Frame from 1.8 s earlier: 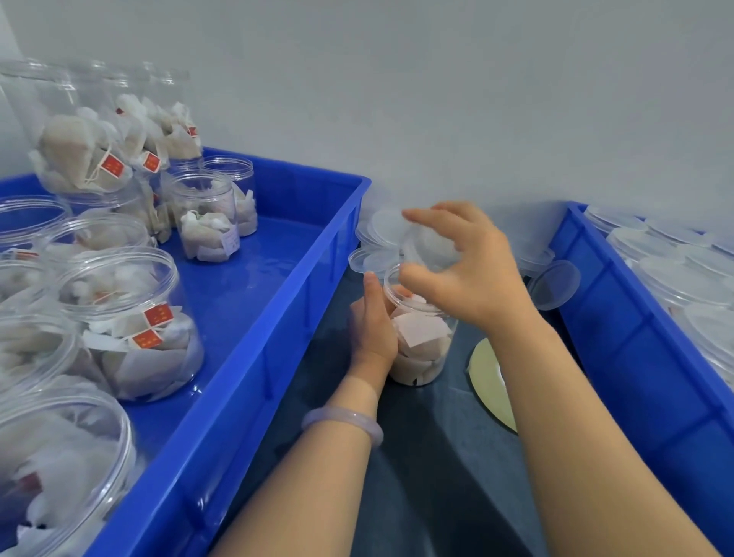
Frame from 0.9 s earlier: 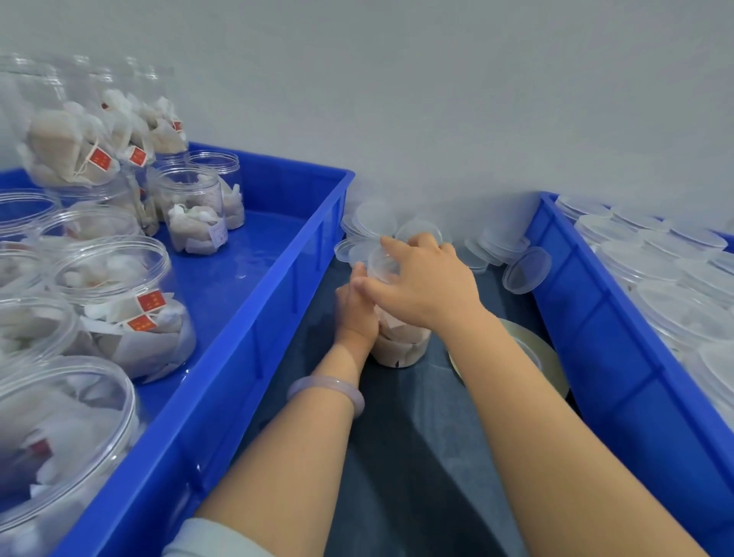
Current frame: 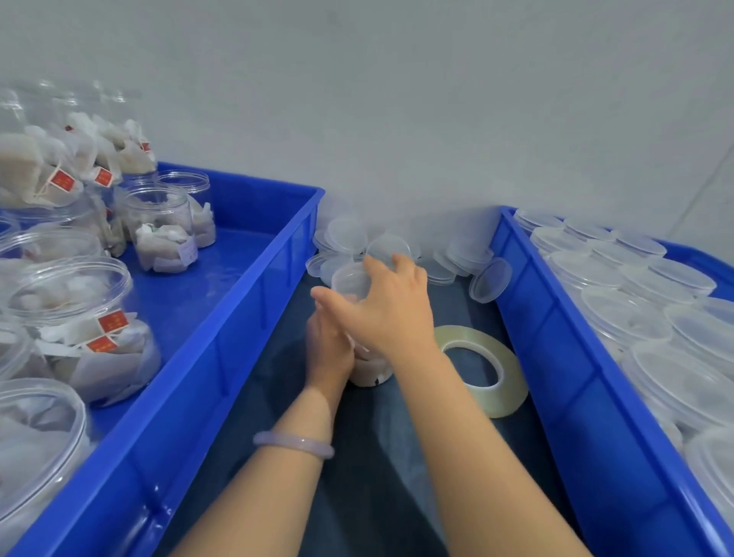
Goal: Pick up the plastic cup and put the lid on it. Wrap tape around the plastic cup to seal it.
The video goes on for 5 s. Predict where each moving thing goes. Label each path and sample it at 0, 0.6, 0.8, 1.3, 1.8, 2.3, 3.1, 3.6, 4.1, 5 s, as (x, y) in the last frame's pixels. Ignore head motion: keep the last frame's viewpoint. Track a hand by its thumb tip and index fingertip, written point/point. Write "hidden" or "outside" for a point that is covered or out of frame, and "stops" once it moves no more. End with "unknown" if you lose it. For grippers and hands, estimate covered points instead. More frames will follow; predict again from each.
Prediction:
clear plastic cup of tea bags: (367, 342) (367, 346) (361, 341) (361, 346) (359, 336) (368, 350) (363, 310) stops
translucent round plastic lid: (360, 283) (362, 294) (359, 288) (358, 298) (354, 290) (363, 297) (365, 277) stops
yellowish tape roll: (471, 370) (471, 370) (471, 370) (471, 370) (471, 370) (471, 370) (458, 368) (446, 356) (444, 358) (448, 331)
left hand: (339, 294)/(352, 311) (325, 289)/(372, 296) (337, 306)/(353, 318) (310, 282)/(363, 293) (307, 284)/(354, 292) (322, 296)/(358, 312) (386, 336)/(376, 335) (402, 369)/(406, 352) (401, 364)/(399, 357) (386, 329)/(397, 342)
right hand: (318, 290)/(361, 259) (330, 320)/(352, 264) (315, 293)/(358, 261) (327, 333)/(356, 274) (346, 242)/(366, 246) (328, 312)/(356, 260) (420, 393)/(430, 354) (400, 387)/(412, 344) (400, 385)/(408, 352) (415, 343)/(405, 341)

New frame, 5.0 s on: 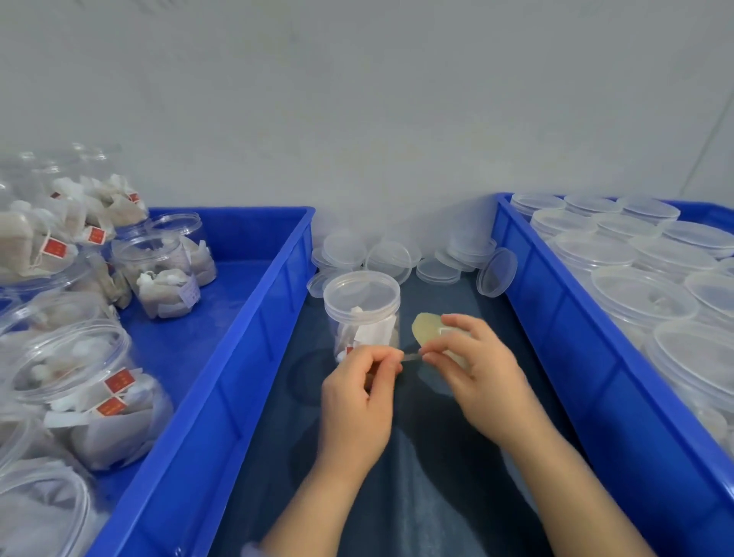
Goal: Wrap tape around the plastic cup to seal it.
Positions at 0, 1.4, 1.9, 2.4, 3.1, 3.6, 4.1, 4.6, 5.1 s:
clear plastic cup of tea bags: (365, 327) (369, 334) (370, 331) (373, 338) (368, 358) (362, 360) (368, 371) (350, 375) (347, 380)
translucent round plastic lid: (362, 294) (362, 293) (361, 294) (364, 298) (357, 314) (351, 313) (355, 322) (340, 323) (348, 322)
yellowish tape roll: (452, 346) (434, 306) (433, 307) (445, 318) (449, 311) (445, 333) (454, 316) (437, 327) (445, 338)
left hand: (391, 350)/(404, 362) (376, 319)/(366, 330) (401, 314)/(364, 291) (395, 320)/(373, 301) (373, 354)/(347, 285) (369, 346)/(334, 294) (369, 363)/(357, 309) (366, 354)/(335, 311) (394, 355)/(315, 290)
right hand: (423, 358)/(413, 358) (388, 308)/(395, 313) (390, 305)/(395, 304) (394, 310)/(395, 274) (386, 327)/(390, 296) (394, 336)/(398, 314) (386, 339)/(391, 297) (386, 341)/(381, 305) (376, 343)/(385, 307)

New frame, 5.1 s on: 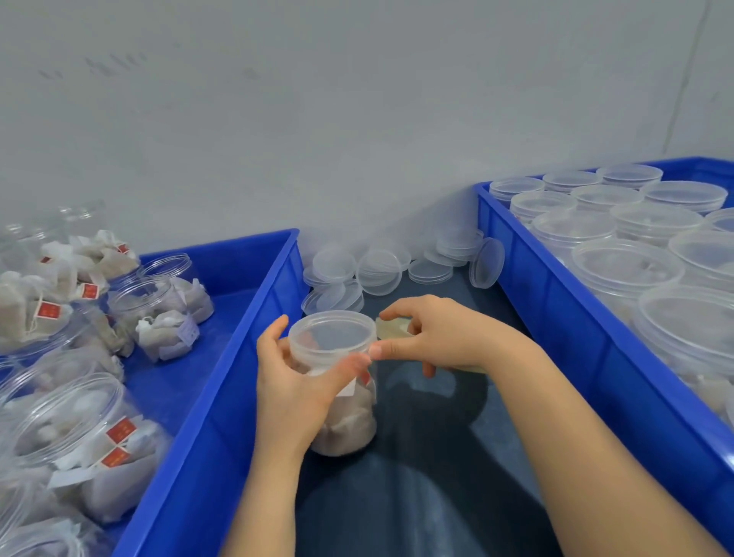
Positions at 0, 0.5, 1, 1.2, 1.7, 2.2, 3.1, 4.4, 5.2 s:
clear plastic cup of tea bags: (338, 394) (347, 395) (353, 384) (362, 390) (362, 401) (352, 384) (359, 388) (355, 382) (356, 388)
translucent round plastic lid: (333, 335) (331, 342) (345, 343) (353, 336) (372, 336) (353, 323) hidden (374, 322) (370, 329)
yellowish tape roll: (419, 339) (411, 333) (438, 351) (430, 341) (433, 339) (435, 348) (440, 350) (439, 353) (417, 335)
left hand: (379, 363)/(297, 309) (353, 371)/(329, 331) (366, 397)/(313, 291) (405, 379)/(334, 293) (417, 373)/(385, 323) (407, 361)/(372, 303) (393, 353)/(390, 320) (405, 360)/(380, 297) (418, 363)/(393, 306)
right hand: (361, 352)/(371, 314) (371, 359)/(364, 309) (373, 380)/(368, 312) (386, 369)/(370, 302) (389, 363)/(378, 322) (381, 349)/(374, 323) (387, 353)/(377, 326) (387, 349)/(392, 333) (383, 355)/(382, 326)

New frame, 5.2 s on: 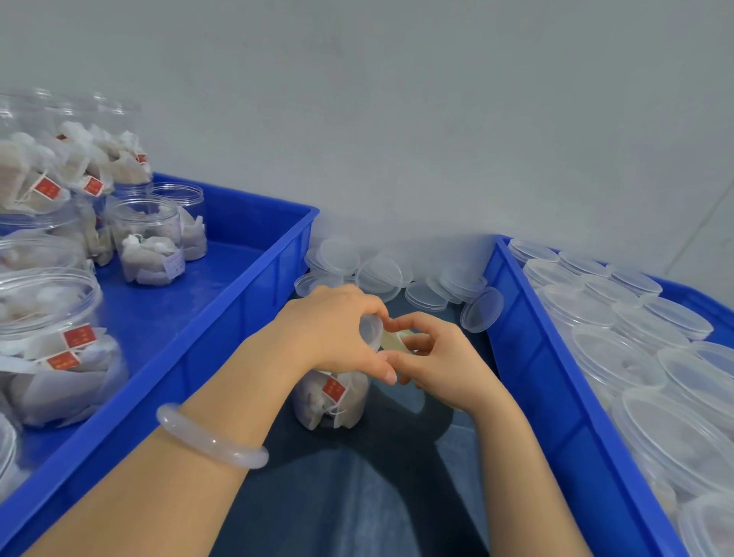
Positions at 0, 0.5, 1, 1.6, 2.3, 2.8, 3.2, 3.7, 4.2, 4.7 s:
clear plastic cup of tea bags: (333, 379) (332, 381) (330, 383) (332, 381) (346, 373) (348, 371) (351, 375) (355, 372) stops
yellowish tape roll: (411, 350) (403, 347) (395, 348) hidden hidden hidden hidden hidden hidden hidden
left hand: (403, 377)/(394, 315) (386, 375)/(389, 313) (386, 358)/(386, 326) (384, 365)/(386, 335) (374, 334)/(385, 328) (395, 354)/(386, 330) (377, 337)/(383, 331) stops
right hand: (375, 357)/(379, 330) (367, 357)/(376, 321) (377, 350)/(372, 333) (377, 346)/(367, 333) (397, 341)/(383, 363) (389, 341)/(393, 324) (389, 337)/(371, 356) (393, 338)/(372, 359) (395, 343)/(369, 355) (398, 351)/(373, 349)

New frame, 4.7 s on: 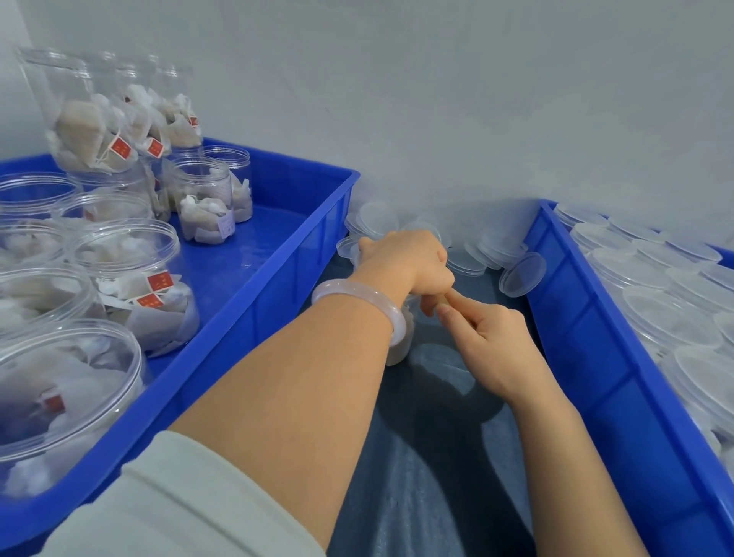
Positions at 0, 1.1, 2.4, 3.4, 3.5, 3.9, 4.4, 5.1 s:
clear plastic cup of tea bags: (404, 325) (396, 322) (388, 303) (387, 319) stops
yellowish tape roll: hidden (446, 299) (458, 306) (471, 346) stops
left hand: (424, 288)/(433, 289) (432, 321)/(444, 269) (423, 291)/(426, 261) (390, 228)/(394, 251) (400, 235)/(398, 248) (396, 241)/(402, 241) (401, 265)/(403, 246) (386, 252)/(396, 244)
right hand: (446, 305)/(421, 303) (450, 303)/(441, 292) (438, 302)/(438, 291) (427, 237)/(398, 262) (424, 237)/(397, 253) (419, 253)/(402, 248) (406, 269)/(413, 250) (419, 273)/(410, 254)

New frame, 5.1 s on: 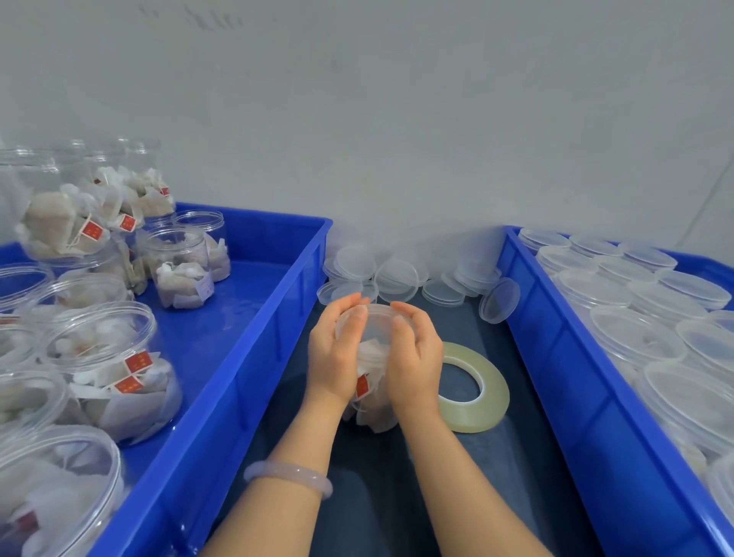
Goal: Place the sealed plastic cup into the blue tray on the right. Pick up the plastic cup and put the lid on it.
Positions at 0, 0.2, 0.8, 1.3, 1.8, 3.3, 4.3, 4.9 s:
clear plastic cup of tea bags: (373, 377) (379, 379) outside outside outside hidden hidden hidden
translucent round plastic lid: (375, 327) (378, 328) outside outside outside hidden hidden hidden
clear plastic cup of tea bags: (48, 209) (48, 209) hidden hidden hidden (53, 203) (400, 306) (352, 332)
left hand: (361, 307)/(370, 296) (359, 318)/(381, 309) outside outside outside (73, 197)/(55, 153) (451, 297)/(390, 256) (381, 329)/(330, 282)
right hand: (395, 322)/(385, 303) (404, 334)/(392, 300) outside outside outside/(732, 323) (139, 244)/(141, 212) (374, 330)/(413, 275) (474, 300)/(487, 301)

